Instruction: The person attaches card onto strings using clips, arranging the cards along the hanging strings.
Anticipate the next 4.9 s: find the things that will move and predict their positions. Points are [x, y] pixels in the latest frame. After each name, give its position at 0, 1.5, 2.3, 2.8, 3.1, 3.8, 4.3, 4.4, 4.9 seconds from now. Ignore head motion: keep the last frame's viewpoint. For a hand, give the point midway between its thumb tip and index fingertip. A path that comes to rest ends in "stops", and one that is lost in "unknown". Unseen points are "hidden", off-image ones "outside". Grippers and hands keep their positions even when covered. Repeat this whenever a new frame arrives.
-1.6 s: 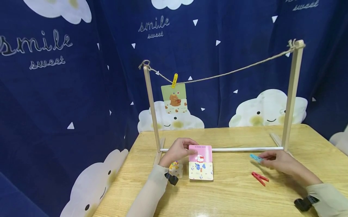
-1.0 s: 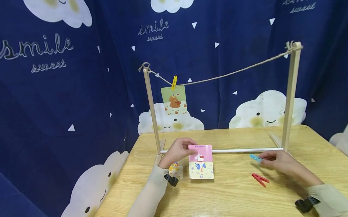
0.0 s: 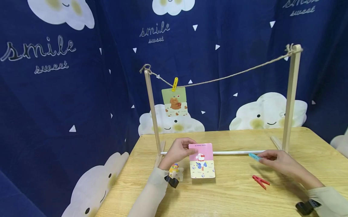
pink and yellow cartoon card: [202, 160] [202, 158] [202, 155] [201, 154] [201, 153] [199, 151] [200, 148] [200, 146] [200, 142]
blue clothespin: [255, 157] [252, 149] [251, 142] [250, 137] [249, 132] [248, 128] [249, 125] [249, 125] [250, 122]
left hand: [199, 148] [199, 146] [199, 146] [198, 144] [197, 144] [196, 142] [196, 139] [195, 138] [195, 134]
right hand: [259, 158] [256, 150] [255, 144] [254, 139] [254, 135] [253, 130] [254, 128] [255, 127] [256, 124]

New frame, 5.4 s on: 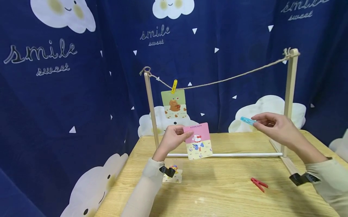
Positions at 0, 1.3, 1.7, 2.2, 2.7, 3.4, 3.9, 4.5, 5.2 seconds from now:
pink and yellow cartoon card: [198, 142] [200, 134] [202, 132] [200, 128] [201, 124] [203, 119] [203, 114] [204, 111] [203, 108]
blue clothespin: [248, 121] [240, 106] [239, 101] [233, 92] [227, 87] [221, 80] [216, 77] [212, 77] [210, 79]
left hand: [194, 134] [195, 127] [195, 126] [196, 121] [196, 118] [198, 112] [198, 107] [199, 104] [198, 101]
right hand: [254, 122] [248, 106] [247, 98] [240, 89] [233, 83] [227, 76] [222, 73] [217, 71] [214, 74]

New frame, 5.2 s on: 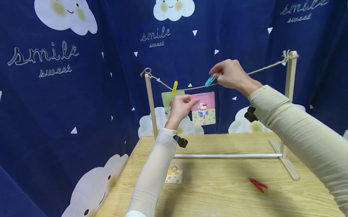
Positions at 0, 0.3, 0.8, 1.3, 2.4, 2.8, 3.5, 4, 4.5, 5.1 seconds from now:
blue clothespin: [210, 80] [210, 81] [209, 84] [209, 86] stops
right hand: [214, 75] [214, 76] [213, 80] [213, 82] [212, 84] stops

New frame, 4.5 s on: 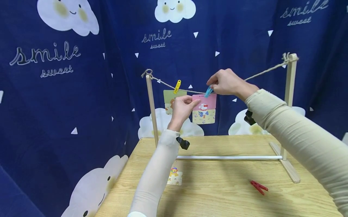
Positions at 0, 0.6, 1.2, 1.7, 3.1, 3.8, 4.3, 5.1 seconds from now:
left hand: [200, 101] [195, 102] [190, 109] [186, 119] [176, 148] [175, 156] [175, 161] [176, 162]
right hand: [211, 86] [210, 85] [215, 78] [227, 81] [247, 153] [254, 168] [256, 177] [258, 182]

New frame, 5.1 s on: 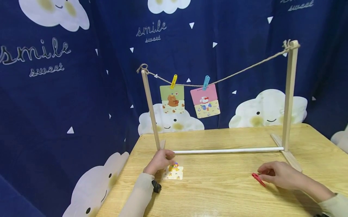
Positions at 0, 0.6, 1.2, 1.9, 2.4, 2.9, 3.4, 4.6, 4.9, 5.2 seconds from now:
right hand: [259, 175] [260, 180] [261, 181] [261, 182] stops

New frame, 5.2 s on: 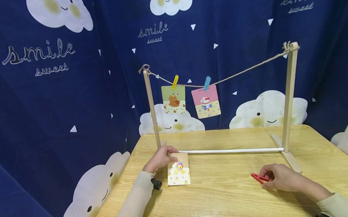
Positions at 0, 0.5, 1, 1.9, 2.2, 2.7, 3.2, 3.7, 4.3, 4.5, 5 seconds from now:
tan lion card: [179, 169] [181, 167] [183, 164] [187, 160] [189, 157] [192, 154] [196, 151] [201, 145] [207, 139] [209, 137] [213, 135]
red clothespin: [260, 178] [260, 178] [259, 177] [254, 165] [254, 158] [255, 148] [257, 139] [260, 126] [260, 112] [261, 110] [263, 106]
left hand: [180, 156] [181, 154] [184, 151] [187, 147] [188, 145] [191, 143] [195, 140] [201, 135] [206, 129] [207, 128] [211, 125]
right hand: [263, 183] [263, 183] [262, 181] [256, 168] [256, 160] [258, 151] [262, 142] [265, 130] [266, 115] [266, 113] [267, 108]

